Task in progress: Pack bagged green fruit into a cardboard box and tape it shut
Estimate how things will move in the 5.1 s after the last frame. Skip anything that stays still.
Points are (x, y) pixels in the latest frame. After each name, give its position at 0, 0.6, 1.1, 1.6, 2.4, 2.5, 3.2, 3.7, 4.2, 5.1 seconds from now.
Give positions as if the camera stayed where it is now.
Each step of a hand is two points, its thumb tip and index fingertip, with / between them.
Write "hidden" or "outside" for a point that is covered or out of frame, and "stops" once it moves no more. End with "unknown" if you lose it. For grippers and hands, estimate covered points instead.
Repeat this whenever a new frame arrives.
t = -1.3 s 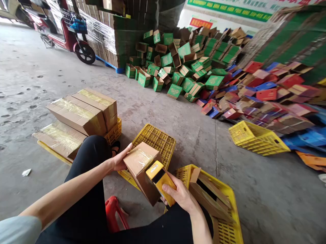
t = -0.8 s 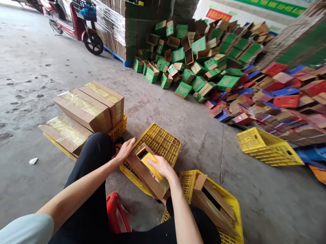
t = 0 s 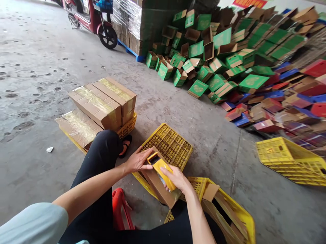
brown cardboard box: (160, 178) (165, 184) (165, 183) (165, 185) (162, 177) stops
yellow tape dispenser: (162, 171) (167, 180) (171, 184) (172, 185) (167, 176) (168, 177) (172, 186) (172, 186) (174, 189) (180, 197)
left hand: (153, 169)/(154, 149) (153, 185)/(158, 158) (150, 183)/(158, 160) (151, 186)/(160, 162) (147, 179)/(161, 160) (147, 179)/(161, 160) (150, 185)/(163, 164) unknown
right hand: (160, 168)/(159, 167) (165, 175)/(164, 176) (170, 180)/(166, 176) (171, 183)/(168, 179) (167, 171)/(164, 172) (168, 172)/(164, 172) (172, 180)/(169, 180) (172, 180)/(168, 180) (174, 184)/(170, 182) (181, 193)/(175, 190)

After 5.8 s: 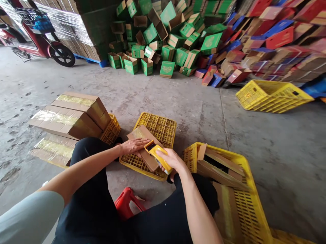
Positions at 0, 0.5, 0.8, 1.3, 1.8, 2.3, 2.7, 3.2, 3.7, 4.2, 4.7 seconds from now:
yellow tape dispenser: (158, 157) (161, 157) (160, 155) (164, 161) (164, 162) (167, 166) (167, 167) (169, 169) (170, 170) (173, 176) (175, 179)
left hand: (143, 157)/(152, 144) (146, 161)/(152, 141) (146, 161)/(152, 141) (145, 161)/(152, 142) (150, 167)/(156, 146) (149, 168)/(156, 148) (152, 169)/(158, 150) (151, 168)/(158, 151) (155, 173)/(160, 153) stops
right hand: (157, 151)/(156, 154) (157, 148)/(157, 149) (153, 147)/(155, 152) (160, 154)/(160, 158) (160, 156)/(159, 157) (163, 160)/(162, 161) (163, 160)/(162, 162) (166, 164)/(165, 165) (166, 164)/(165, 166) (170, 167)/(169, 170) (172, 170)/(171, 172)

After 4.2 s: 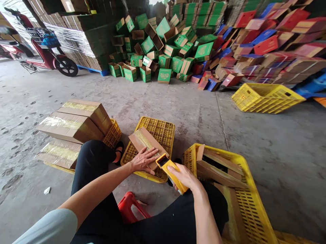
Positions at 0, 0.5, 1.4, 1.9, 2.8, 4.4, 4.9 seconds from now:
yellow tape dispenser: (172, 174) (174, 177) (169, 170) (172, 175) (168, 172) (171, 178) (153, 197)
left hand: (155, 174)/(160, 155) (155, 173)/(160, 154) (156, 169)/(161, 152) (156, 168)/(160, 152) (136, 128)/(135, 132) (160, 177)/(162, 158) (158, 175)/(163, 163)
right hand: (168, 165)/(167, 168) (171, 168)/(170, 170) (166, 164)/(165, 165) (169, 167)/(169, 171) (164, 164)/(165, 168) (167, 167)/(170, 176) (149, 184)/(152, 189)

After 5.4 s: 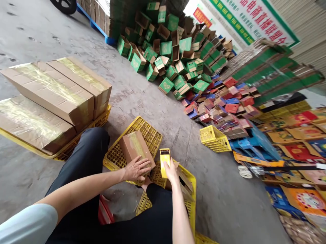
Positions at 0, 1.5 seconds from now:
yellow tape dispenser: (165, 163) (150, 147)
left hand: (145, 180)/(151, 168) (124, 150)/(123, 140)
right hand: (163, 158)/(168, 156) (149, 166)/(153, 165)

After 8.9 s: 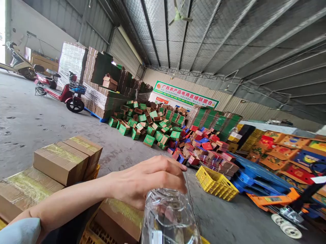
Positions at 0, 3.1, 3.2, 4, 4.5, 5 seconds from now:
clear plastic water bottle: (169, 216) (174, 206) (175, 206) (168, 191) (170, 182) (171, 179)
left hand: (175, 233)/(190, 194) (178, 192)/(191, 182) (178, 192)/(191, 181) (171, 180)/(179, 174) (172, 169)/(180, 165) (172, 167)/(181, 164)

